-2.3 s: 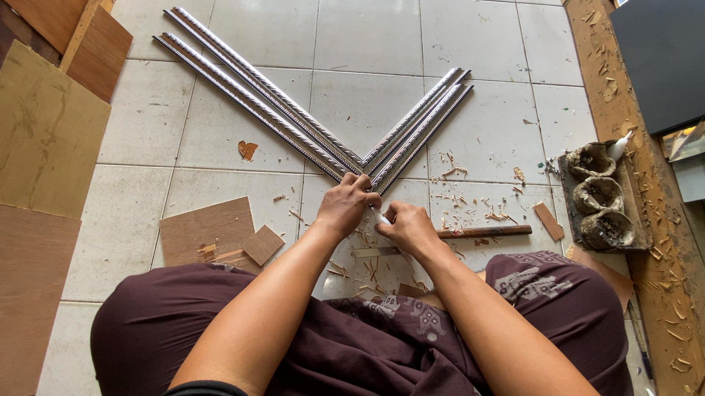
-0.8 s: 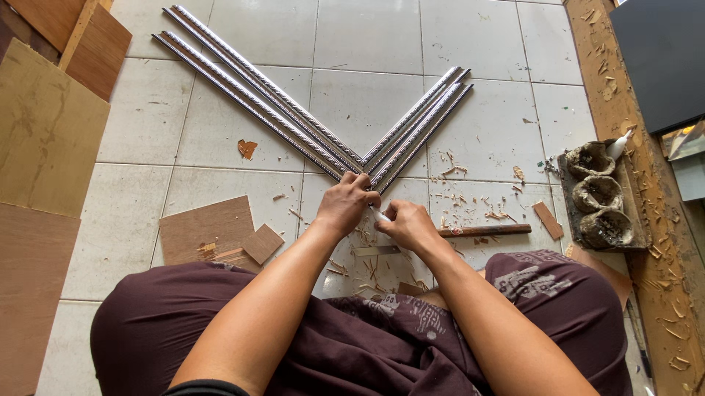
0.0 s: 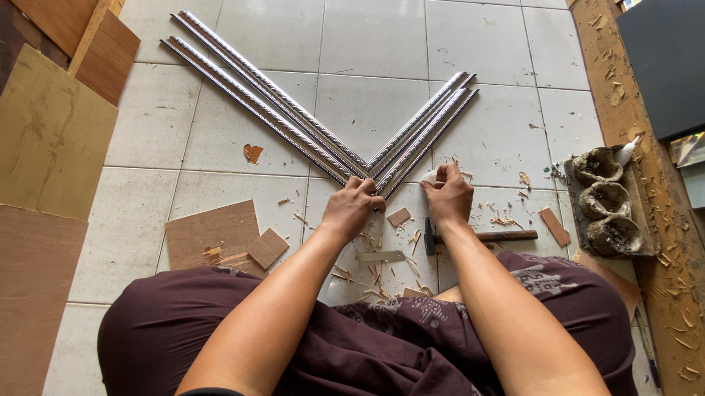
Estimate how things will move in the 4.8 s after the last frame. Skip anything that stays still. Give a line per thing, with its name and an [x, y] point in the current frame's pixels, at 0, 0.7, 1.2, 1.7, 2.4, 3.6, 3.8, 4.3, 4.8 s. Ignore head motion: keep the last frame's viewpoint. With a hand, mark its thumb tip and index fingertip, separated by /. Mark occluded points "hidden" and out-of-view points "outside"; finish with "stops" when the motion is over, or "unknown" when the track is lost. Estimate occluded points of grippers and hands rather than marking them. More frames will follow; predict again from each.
L-shaped silver frame half: [295, 137] [297, 138] [298, 138] [296, 138] [296, 136] [293, 137] [293, 139] [286, 113] [326, 68]
left hand: [369, 206]/[378, 214] [372, 211]/[376, 215] [372, 207]/[377, 214] [361, 161]/[360, 192] [359, 172]/[355, 181] [347, 190]/[357, 166] [306, 166]/[331, 193] [332, 177]/[321, 155] [365, 190]/[352, 114]
right hand: [424, 185]/[437, 174] [384, 211]/[390, 207] [385, 211]/[388, 207] [394, 183]/[397, 212] [377, 203]/[392, 218] [391, 163]/[392, 188] [387, 166]/[391, 186] [371, 176]/[378, 192] [373, 174]/[376, 163]

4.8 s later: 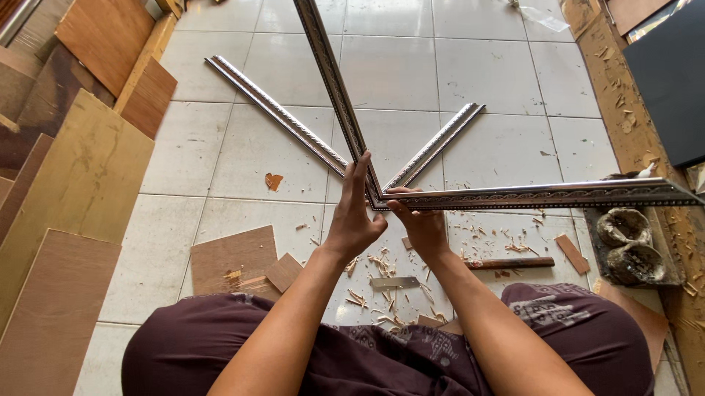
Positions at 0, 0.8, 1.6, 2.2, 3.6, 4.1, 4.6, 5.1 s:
L-shaped silver frame half: [343, 105] [346, 109] [343, 117] [337, 116] [368, 123] stops
small white glue bottle: [440, 209] [440, 209] [440, 209] [440, 209] [405, 216] stops
left hand: [378, 215]/[366, 146] [388, 219]/[384, 166] [385, 217]/[378, 191] [380, 219]/[376, 190] [372, 228]/[378, 199] stops
right hand: [386, 201]/[389, 190] [380, 214]/[384, 199] [380, 219]/[382, 204] [382, 217]/[382, 204] [399, 225]/[398, 217] [392, 226]/[392, 215] stops

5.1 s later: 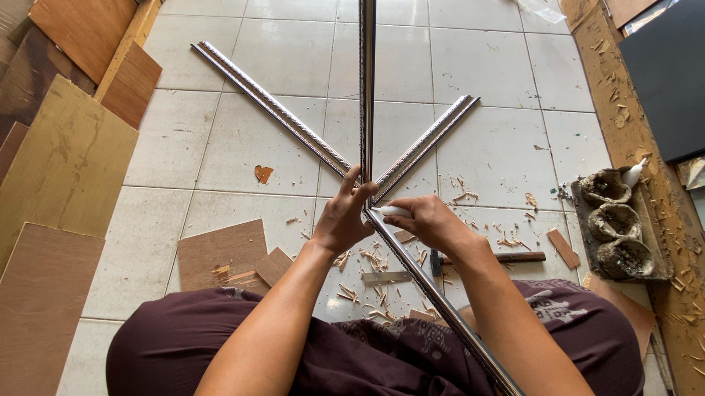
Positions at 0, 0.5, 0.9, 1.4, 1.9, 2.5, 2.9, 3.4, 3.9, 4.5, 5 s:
L-shaped silver frame half: [367, 116] [361, 114] [343, 112] [284, 115] [249, 122] stops
small white glue bottle: [397, 211] [406, 202] [413, 197] [404, 200] [402, 198] [401, 199] [401, 199] [403, 198] [406, 197] [459, 185] [458, 193]
left hand: [366, 224]/[375, 194] [367, 222]/[373, 192] [369, 221]/[365, 190] [379, 218]/[356, 198] [383, 213]/[350, 197] [372, 206]/[357, 197] [372, 206]/[357, 197] [385, 214]/[353, 197] stops
right hand: [385, 219]/[385, 214] [394, 209]/[397, 200] [399, 200]/[404, 190] [392, 204]/[391, 193] [385, 204]/[386, 196] [384, 205]/[384, 198] [382, 205]/[384, 199] [387, 204]/[387, 200] [391, 203]/[392, 199] [447, 188]/[452, 177] [463, 195]/[484, 184]

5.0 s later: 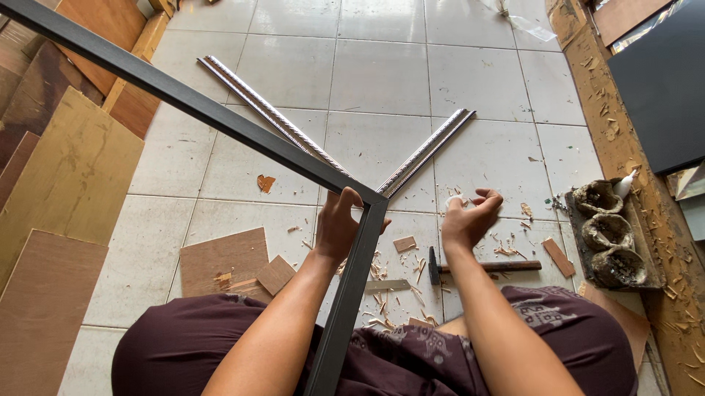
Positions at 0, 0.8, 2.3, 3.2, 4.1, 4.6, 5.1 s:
L-shaped silver frame half: [253, 135] [254, 136] [290, 150] [304, 159] [291, 178] [406, 161] [404, 132]
L-shaped silver frame half: [302, 140] [302, 140] [302, 140] [295, 135] [268, 162] [268, 162] [235, 169]
left hand: [383, 221]/[355, 207] [382, 226]/[357, 211] [343, 171]/[343, 174] [359, 207]/[335, 190] [254, 180]/[247, 172] [361, 204]/[372, 170] [305, 226]/[319, 194]
right hand: [459, 206]/[480, 195] [401, 217]/[406, 184] [360, 230]/[364, 213] [413, 193]/[404, 192] [408, 180]/[388, 178] [384, 208]/[362, 237] [380, 230]/[390, 200]

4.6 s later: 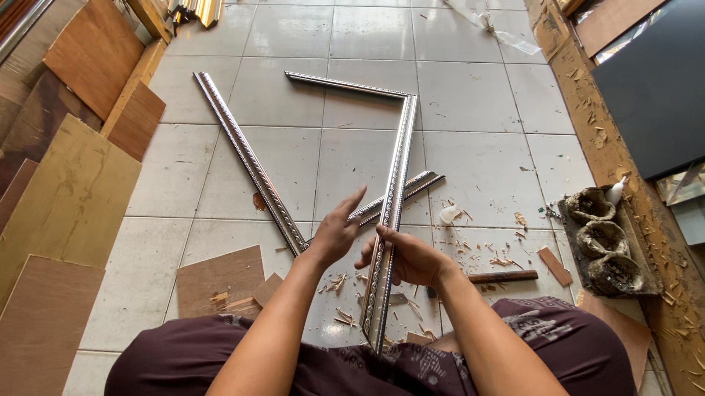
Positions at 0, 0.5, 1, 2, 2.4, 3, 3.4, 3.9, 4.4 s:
L-shaped silver frame half: [398, 176] [396, 147] [404, 129] [400, 137] [397, 133] stops
L-shaped silver frame half: [266, 187] [231, 189] [228, 165] [246, 165] [245, 162] stops
left hand: [356, 219]/[366, 185] [302, 243]/[316, 210] [305, 243]/[323, 210] [363, 267]/[354, 244] [361, 259]/[355, 241] [358, 253]/[361, 237] stops
right hand: [379, 223]/[358, 253] [376, 245]/[385, 214] [392, 224]/[398, 205] [379, 239]/[386, 241] [379, 227]/[385, 242] stops

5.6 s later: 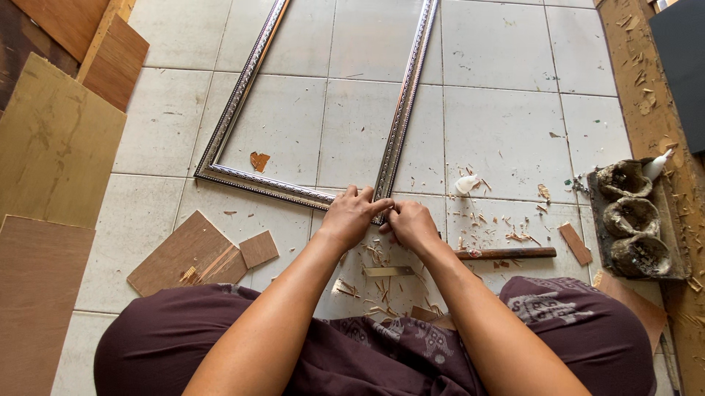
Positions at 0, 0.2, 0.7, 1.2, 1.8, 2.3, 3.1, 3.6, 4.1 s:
small white glue bottle: [465, 185] [465, 185] [465, 185] [401, 233] [397, 236] [397, 235] [405, 229] [435, 198] [430, 205]
left hand: [363, 216]/[390, 204] [366, 212]/[388, 215] [363, 214]/[390, 218] [362, 215]/[390, 215] [367, 214]/[390, 215] [368, 215]/[391, 215] [371, 215]/[388, 218] stops
right hand: [386, 212]/[382, 224] [391, 220]/[386, 227] [452, 197]/[477, 179] [399, 244]/[402, 235] [398, 245]/[403, 240] [396, 244]/[403, 240] [405, 243]/[407, 238] [425, 207]/[433, 191] [391, 242]/[384, 232]

